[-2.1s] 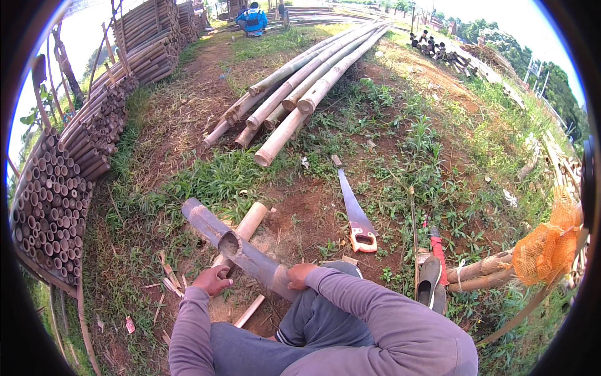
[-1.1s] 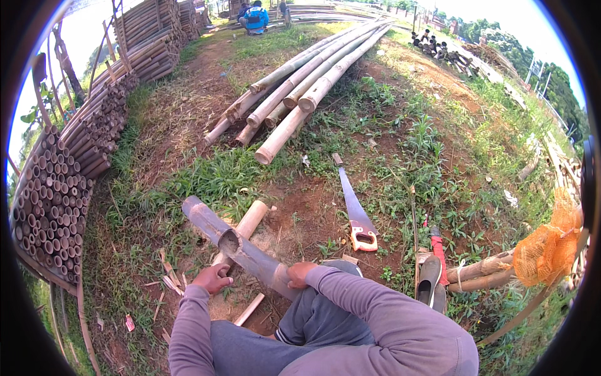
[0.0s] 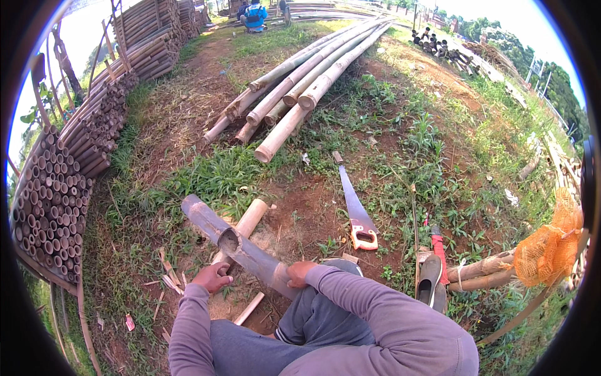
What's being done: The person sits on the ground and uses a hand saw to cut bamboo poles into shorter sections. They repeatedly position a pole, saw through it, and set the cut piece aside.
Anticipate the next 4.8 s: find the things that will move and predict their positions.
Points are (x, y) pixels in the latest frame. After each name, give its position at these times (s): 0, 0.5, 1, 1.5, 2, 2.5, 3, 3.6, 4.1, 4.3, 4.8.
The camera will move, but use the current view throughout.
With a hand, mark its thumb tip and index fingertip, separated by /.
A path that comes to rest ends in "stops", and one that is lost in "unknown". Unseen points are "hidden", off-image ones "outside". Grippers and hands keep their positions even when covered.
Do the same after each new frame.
long pale bamboo pole: (340, 62) (340, 62) (340, 62) (340, 62) (340, 62) (340, 62) (340, 71) (347, 75) stops
left hand: (232, 280)/(226, 265) (232, 281)/(227, 266) (232, 280)/(226, 266) (230, 269)/(224, 255) (218, 228)/(200, 214) stops
right hand: (289, 286)/(294, 277) (288, 286)/(294, 278) (289, 286)/(294, 278) (284, 280)/(289, 271) (286, 164)/(298, 166) (306, 112)/(326, 114) (311, 98)/(330, 106) (325, 98)/(335, 108) (317, 96)/(333, 104) (315, 98)/(326, 106) (327, 102)/(333, 110)

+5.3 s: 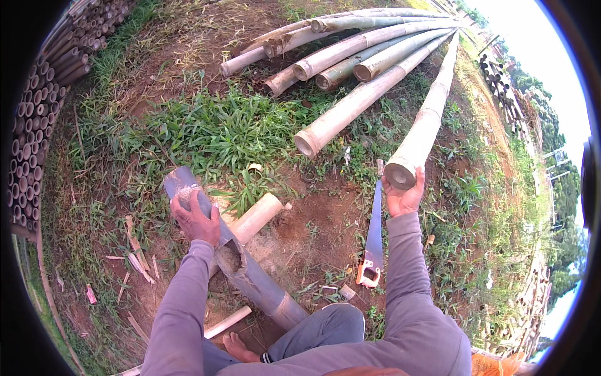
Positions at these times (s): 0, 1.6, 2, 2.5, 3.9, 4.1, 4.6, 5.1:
long pale bamboo pole: (432, 108) (422, 193) (308, 242) (231, 264) (172, 302) (208, 256) (256, 212) (256, 212)
thin split bamboo strip: (221, 327) (221, 327) (221, 327) (221, 327) (221, 327) (221, 327) (154, 358) (150, 339)
left hand: (213, 208)/(194, 190) (349, 343)/(352, 316) outside/(158, 353) (153, 363)/(148, 358) (106, 364)/(112, 357) (150, 355)/(137, 356) (182, 349)/(170, 339) (172, 353)/(165, 351)
right hand: (422, 169)/(404, 161) (421, 229)/(397, 217) (209, 331)/(202, 302) (172, 347)/(172, 334) (176, 277)/(185, 264) (195, 290)/(203, 283) (254, 310)/(240, 293) (249, 300)/(242, 289)

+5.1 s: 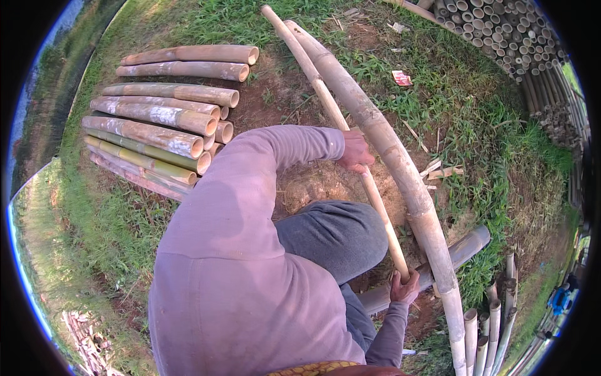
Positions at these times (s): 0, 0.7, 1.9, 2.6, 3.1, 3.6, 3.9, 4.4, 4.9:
hand saw with orange handle: (408, 352) (408, 352) (408, 352) (386, 356) (442, 375) (448, 341) (448, 339) (446, 343) (446, 344)
thin split bamboo strip: (343, 127) (407, 190) (398, 156) (417, 190) (415, 187) stops
left hand: (363, 176)/(357, 161) (395, 192)/(414, 177) (419, 228)/(428, 223) (419, 221)/(434, 220) (420, 217)/(433, 216) stops
right hand: (395, 273)/(408, 271) (433, 267)/(446, 263) (351, 321)/(356, 323) (343, 331)/(345, 334) (389, 356)/(396, 359) (411, 326)/(419, 327) (410, 324)/(418, 326) (404, 329)/(413, 328) (402, 327)/(411, 328)

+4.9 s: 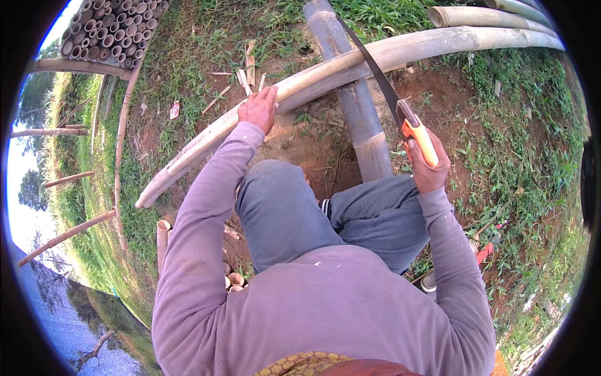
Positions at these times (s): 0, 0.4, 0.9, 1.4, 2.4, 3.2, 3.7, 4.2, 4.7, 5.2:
long pale bamboo pole: (383, 54) (383, 54) (383, 54) (368, 64) (342, 72) (344, 69) (343, 70) (347, 72) stops
hand saw with orange handle: (392, 98) (397, 107) (374, 59) (378, 66) (329, 80) (333, 72) (330, 61) (332, 59) (332, 62) (334, 68)
thin split bamboo strip: (239, 114) (237, 116) (238, 154) (228, 177) stops
left hand: (274, 106)/(273, 89) (275, 106)/(274, 89) (259, 153)/(257, 134) (274, 122)/(268, 92) (248, 135)/(241, 102) (255, 128)/(246, 102) stops
right hand: (408, 140)/(416, 125) (411, 148)/(421, 130) (387, 96)/(400, 82) (391, 109)/(402, 93) (348, 116)/(357, 103) (347, 110)/(359, 95) (345, 97)/(354, 84) (343, 83)/(349, 74) (348, 104)/(359, 89) (352, 117)/(361, 102)

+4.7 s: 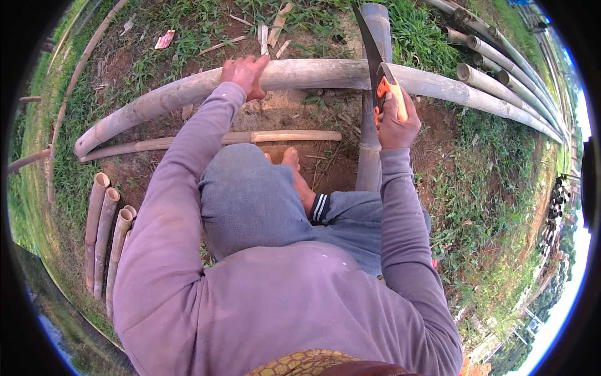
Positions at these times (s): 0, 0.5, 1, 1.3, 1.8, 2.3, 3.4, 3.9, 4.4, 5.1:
long pale bamboo pole: (368, 74) (371, 75) (367, 75) (387, 73) (461, 103) (461, 103) (461, 103) (461, 103) (380, 75) (375, 74)
hand saw with orange handle: (376, 64) (376, 70) (373, 106) (373, 64) (371, 70) (380, 73) (356, 72) (373, 70) (377, 110) (373, 141)
right hand: (385, 108)/(393, 98) (385, 120)/(392, 109) (385, 159)/(392, 145) (369, 95)/(384, 84) (361, 103)/(380, 89) (368, 98)/(385, 85) (345, 99)/(362, 86) (368, 108)/(378, 105) (377, 159)/(386, 156) (373, 197)/(378, 193)

